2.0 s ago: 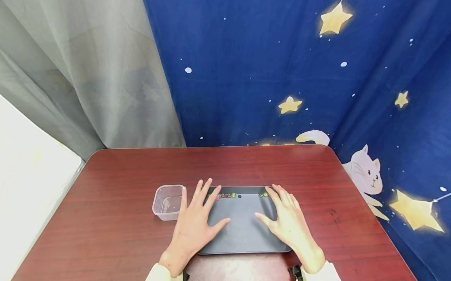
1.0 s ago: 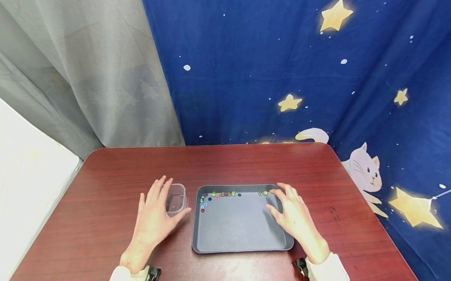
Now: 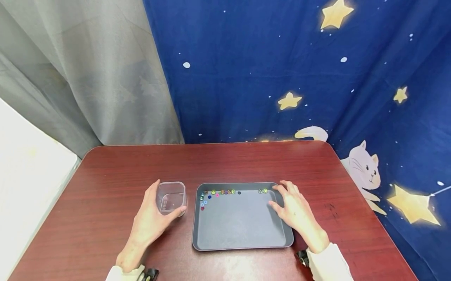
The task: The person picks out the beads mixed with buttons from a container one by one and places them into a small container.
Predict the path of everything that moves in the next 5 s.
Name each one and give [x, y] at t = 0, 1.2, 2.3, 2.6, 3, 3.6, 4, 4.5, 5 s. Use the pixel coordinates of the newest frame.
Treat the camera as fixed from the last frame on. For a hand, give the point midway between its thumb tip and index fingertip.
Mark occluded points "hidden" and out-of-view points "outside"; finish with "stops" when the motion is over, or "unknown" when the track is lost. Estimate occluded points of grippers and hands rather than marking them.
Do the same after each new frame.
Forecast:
yellow-green glass bead: [265, 190] [265, 190] [271, 192] [274, 192] [274, 193] [271, 192] [268, 189] [261, 186] [257, 185]
right hand: [267, 195] [263, 196] [267, 195] [268, 194] [270, 195] [266, 195] [262, 191] [256, 189] [251, 188]

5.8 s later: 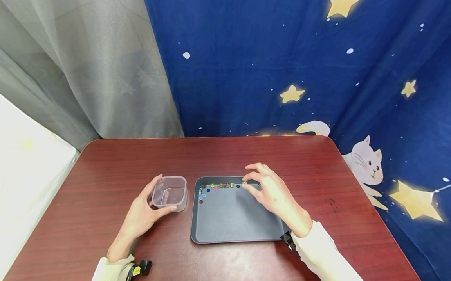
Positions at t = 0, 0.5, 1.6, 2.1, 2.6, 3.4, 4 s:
yellow-green glass bead: [245, 182] [238, 184] [217, 184] [212, 188] [205, 190] [195, 190] [188, 191]
right hand: [239, 185] [232, 187] [211, 188] [205, 191] [198, 194] [189, 194] [180, 195]

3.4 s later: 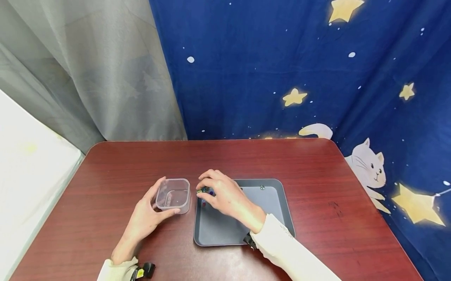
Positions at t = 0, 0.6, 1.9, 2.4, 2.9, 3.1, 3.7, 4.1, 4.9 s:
yellow-green glass bead: [199, 191] [191, 192] [183, 198] hidden hidden hidden hidden hidden hidden
right hand: [192, 195] [184, 196] [176, 200] [177, 201] [177, 201] [178, 199] [188, 193] [196, 191] [207, 187]

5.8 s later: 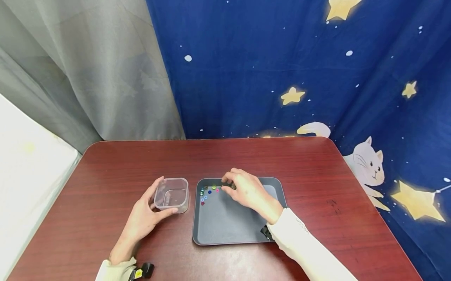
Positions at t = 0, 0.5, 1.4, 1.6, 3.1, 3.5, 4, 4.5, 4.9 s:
right hand: [218, 187] [224, 187] [234, 187] [235, 187] [251, 189] [258, 193] stops

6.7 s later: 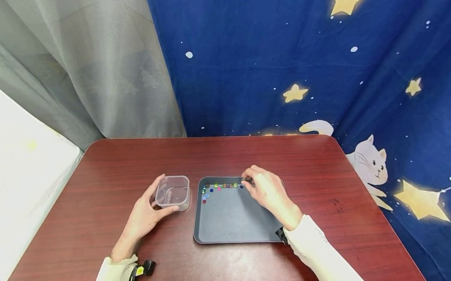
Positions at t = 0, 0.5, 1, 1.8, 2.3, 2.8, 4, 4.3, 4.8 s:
clear dark-tinted glass bead: [244, 179] [237, 179] [234, 179] [228, 179] [224, 179] [220, 181] [212, 182] [210, 182] [206, 183]
right hand: [239, 183] [232, 181] [228, 181] [222, 181] [219, 181] [214, 184] [206, 185] [205, 185] [201, 186]

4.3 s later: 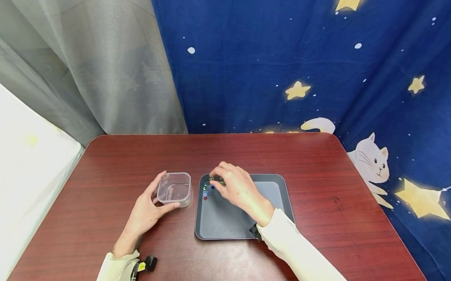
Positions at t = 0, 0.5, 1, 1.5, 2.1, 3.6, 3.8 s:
clear dark-tinted glass bead: [211, 179] [208, 180] [205, 180] [202, 180] [198, 181] [190, 185] [189, 185]
right hand: [206, 182] [202, 182] [199, 183] [196, 183] [191, 184] [184, 188] [182, 188]

